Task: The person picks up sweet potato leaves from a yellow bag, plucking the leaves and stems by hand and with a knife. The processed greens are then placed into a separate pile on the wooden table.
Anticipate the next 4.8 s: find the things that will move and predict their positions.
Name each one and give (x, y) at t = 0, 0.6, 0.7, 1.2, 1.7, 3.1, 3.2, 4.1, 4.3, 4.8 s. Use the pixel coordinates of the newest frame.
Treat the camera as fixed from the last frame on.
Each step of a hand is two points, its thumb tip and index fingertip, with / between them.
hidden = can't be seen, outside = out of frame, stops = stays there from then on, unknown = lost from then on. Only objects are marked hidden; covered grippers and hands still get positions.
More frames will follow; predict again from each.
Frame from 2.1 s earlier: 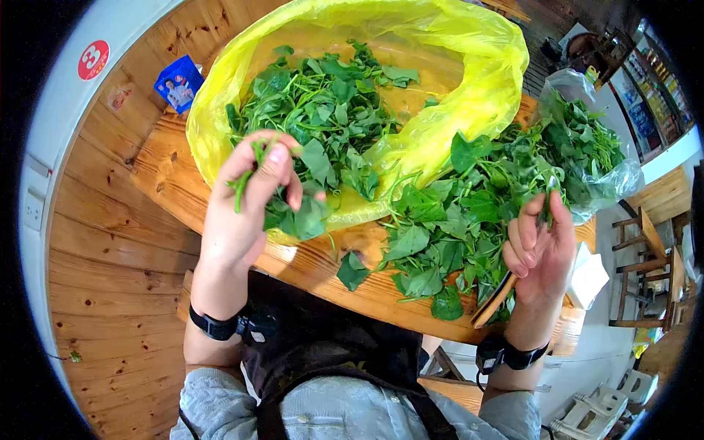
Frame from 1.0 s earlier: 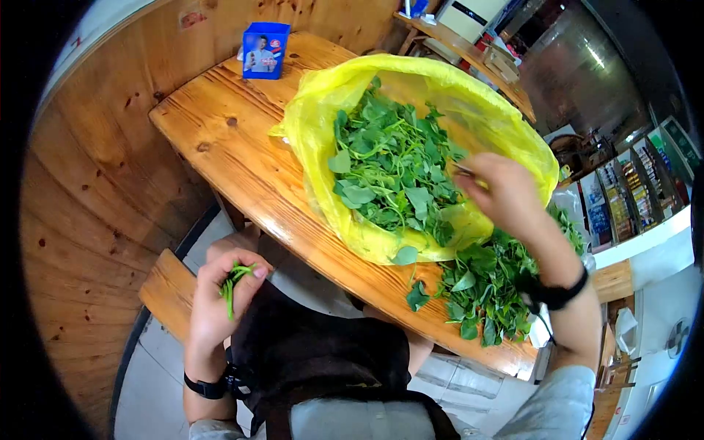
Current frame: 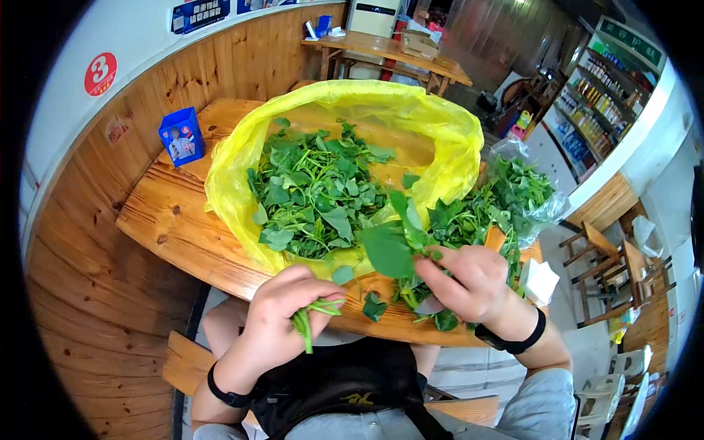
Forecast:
small knife with wooden handle: (492, 244) (467, 301) (461, 305) (436, 324) (423, 353) (384, 174) (380, 168) (432, 141) (381, 128) (335, 192)
bunch of trimmed sweet potato stems and leaves: (309, 317) (399, 340) (392, 335) (345, 306) (358, 333) (259, 351) (259, 351) (263, 347) (260, 352) (246, 362)
leafy sweet potato sprig: (398, 240) (415, 274) (434, 297) (398, 262) (383, 310) hidden hidden hidden hidden hidden
loose clump of sweet potato greens: (313, 189) (313, 189) (313, 189) (313, 189) (313, 189) (323, 169) (323, 169) (323, 175) stops
left hand: (333, 307)/(339, 292) (401, 314)/(426, 290) (405, 309)/(422, 283) (370, 290)/(372, 279) (359, 322)/(373, 301) (256, 337)/(259, 337) (256, 338)/(260, 337) (259, 334)/(266, 330) (254, 333)/(260, 336) (242, 341)/(248, 347)
right hand: (434, 277)/(423, 262) (437, 297)/(430, 280) (433, 303)/(424, 286) (427, 270)/(410, 280) (401, 285)/(408, 333) (325, 174)/(329, 149) (325, 155)/(330, 145) (384, 135)/(389, 135) (357, 146)/(372, 150) (263, 222)/(272, 212)

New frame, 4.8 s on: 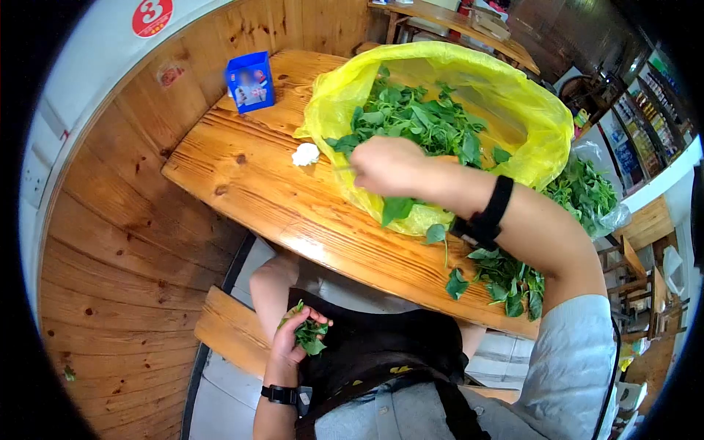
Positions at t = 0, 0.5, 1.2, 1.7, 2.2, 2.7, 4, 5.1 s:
small knife with wooden handle: (442, 161) (538, 170) (577, 190) (589, 213) (546, 279) (539, 315) (534, 317) (502, 351)
bunch of trimmed sweet potato stems and leaves: (307, 331) (330, 357) (390, 283) (455, 209) (471, 269) (478, 293) (440, 286) (431, 324)
long-stemmed sweet potato sprig: (392, 205) (465, 144) (519, 153) (532, 186) (501, 244) (500, 253) hidden hidden
left hand: (305, 308)/(311, 315) (336, 339)/(339, 338) (422, 267)/(425, 259) (486, 176)/(480, 155) (498, 259)/(497, 244) (493, 279)/(504, 263) (438, 282)/(441, 272) (428, 314)/(441, 299)
right hand: (358, 182)/(367, 172) (514, 127)/(506, 127) (573, 138)/(562, 137) (586, 161)/(574, 163) (536, 234)/(520, 245) (538, 235)/(515, 289) (537, 270)/(523, 295) (484, 320)/(493, 357)

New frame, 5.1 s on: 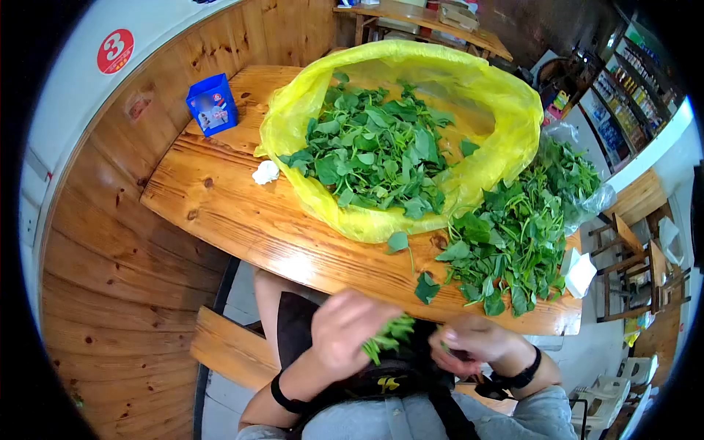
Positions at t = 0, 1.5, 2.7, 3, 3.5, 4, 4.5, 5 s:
small knife with wooden handle: (468, 361) hidden (370, 162) (475, 145) (490, 180) (518, 267) (464, 325) (486, 337)
bunch of trimmed sweet potato stems and leaves: (387, 335) (328, 265) (321, 274) (321, 276) (392, 263) (363, 269) (389, 326) (355, 321)
leafy sweet potato sprig: hidden hidden hidden hidden (413, 202) (399, 209) (404, 251) (412, 238)
loose clump of sweet potato greens: (372, 148) (414, 113) (381, 147) stops
left hand: (386, 324)/(395, 310) (334, 253)/(330, 244) (336, 262)/(318, 259) (338, 263)/(321, 261) (391, 247)/(393, 235) (379, 245)/(376, 234) (395, 302)/(396, 292) (357, 309)/(364, 295)
right hand: (443, 329)/(461, 365) (431, 59)/(426, 66) (360, 175)/(365, 167) (439, 123)/(442, 129) (455, 148)/(458, 152) (492, 214)/(492, 240) (425, 264)/(432, 298) (468, 296)/(475, 322)

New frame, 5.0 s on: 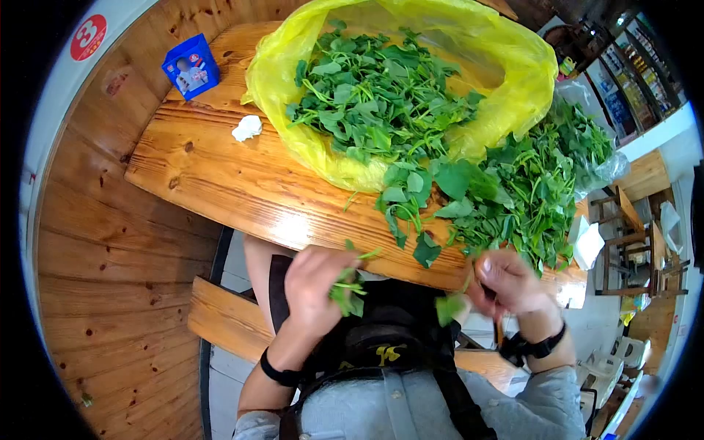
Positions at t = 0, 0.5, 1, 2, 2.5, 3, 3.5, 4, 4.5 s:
small knife with wooden handle: (495, 313) (498, 241) (536, 247) (513, 271) (486, 226) (459, 189) (437, 160) (536, 215) (537, 279)
bunch of trimmed sweet potato stems and leaves: (347, 290) (310, 280) (363, 297) (449, 315) (435, 337) (400, 300) (327, 277) (372, 279) (409, 254)
leafy sweet potato sprig: (403, 200) (403, 200) (403, 200) (403, 200) (403, 200) (403, 200) (412, 188) (469, 210) (466, 222)
leafy sweet potato sprig: hidden hidden (515, 176) (480, 244) (481, 296) hidden hidden hidden hidden
left hand: (349, 275)/(356, 259) (325, 255)/(321, 251) (384, 269)/(386, 258) (452, 280)/(470, 260) (463, 310)/(465, 298) (407, 303)/(420, 293) (338, 248)/(337, 244) (404, 243)/(417, 241) (435, 220)/(444, 214)
right hand: (476, 264)/(483, 294) (415, 231)/(435, 226) (523, 200)/(519, 203) (477, 300)/(493, 268) (479, 307)/(479, 304) (489, 335)/(499, 350) (434, 180)/(446, 168) (503, 207)/(494, 193) (496, 221)/(495, 223)

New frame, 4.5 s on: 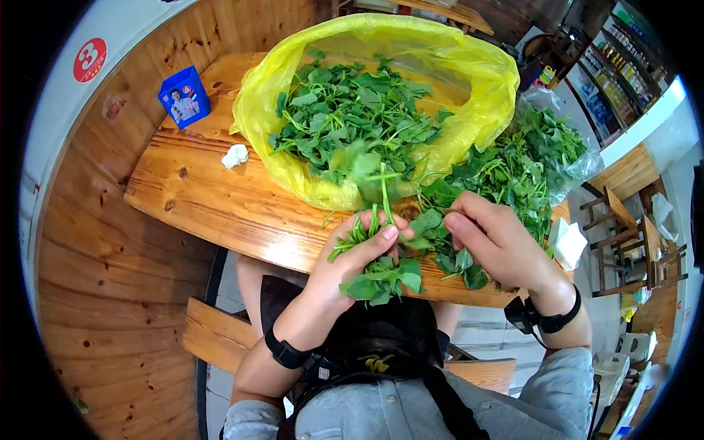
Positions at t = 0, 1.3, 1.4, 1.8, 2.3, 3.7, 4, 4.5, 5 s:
small knife with wooden handle: (497, 275) (532, 253) (542, 257) (557, 253) (507, 235) (521, 218) (537, 219) (546, 229) (553, 229)
bunch of trimmed sweet potato stems and leaves: (372, 260) (313, 236) (311, 235) (320, 252) (312, 265) (448, 250) (378, 217) (433, 225) (582, 101)
left hand: (392, 227)/(402, 223) (320, 199)/(325, 200) (312, 200)/(322, 201) (326, 215)/(331, 217) (328, 231)/(316, 226) (461, 213)/(463, 214) (374, 171)/(385, 170) (448, 164)/(459, 167) (597, 98)/(579, 81)
right hand: (448, 224)/(452, 227) (540, 182)/(541, 233) (552, 182)/(553, 233) (561, 188)/(548, 223) (489, 238)/(494, 233) (499, 216)/(504, 213) (512, 218)/(521, 207) (565, 170)/(540, 171) (552, 185)/(537, 189)

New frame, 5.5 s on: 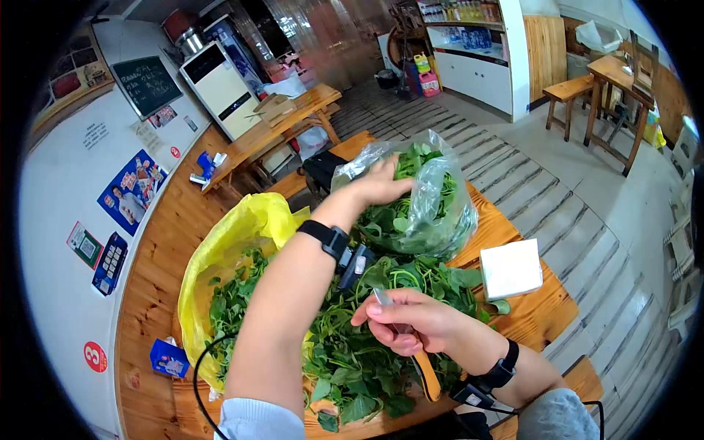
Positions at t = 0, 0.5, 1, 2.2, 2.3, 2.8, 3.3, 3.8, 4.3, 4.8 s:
small knife with wooden handle: (411, 346) (398, 353) (408, 347) (393, 350) (392, 346) (391, 349) (389, 349) (387, 346) (392, 370) (267, 432)
bunch of trimmed sweet potato stems and leaves: (412, 167) (390, 187) stops
loose clump of sweet potato greens: (236, 297) (236, 297) (236, 297) (219, 338) (209, 336) (234, 338) (241, 339) stops
thin sprig with two leaves: hidden hidden hidden hidden hidden hidden hidden (206, 322) (179, 373) (248, 431)
left hand: (415, 184)/(389, 156) (260, 274)/(271, 269) (253, 409)/(247, 402) (180, 319)/(183, 306) (163, 312)/(170, 300) (196, 331)/(208, 327) (236, 349)/(236, 345) (192, 315)/(198, 313) (165, 381)/(168, 373) (227, 420)/(227, 412)
right hand: (370, 307)/(358, 323) (381, 299)/(376, 316) (379, 286)/(363, 296) (373, 295)/(361, 315) (373, 297)/(362, 315) (371, 298)/(360, 318) (370, 300)/(359, 319) (369, 300)/(360, 320) (360, 310)/(352, 328) (248, 435)/(243, 394)

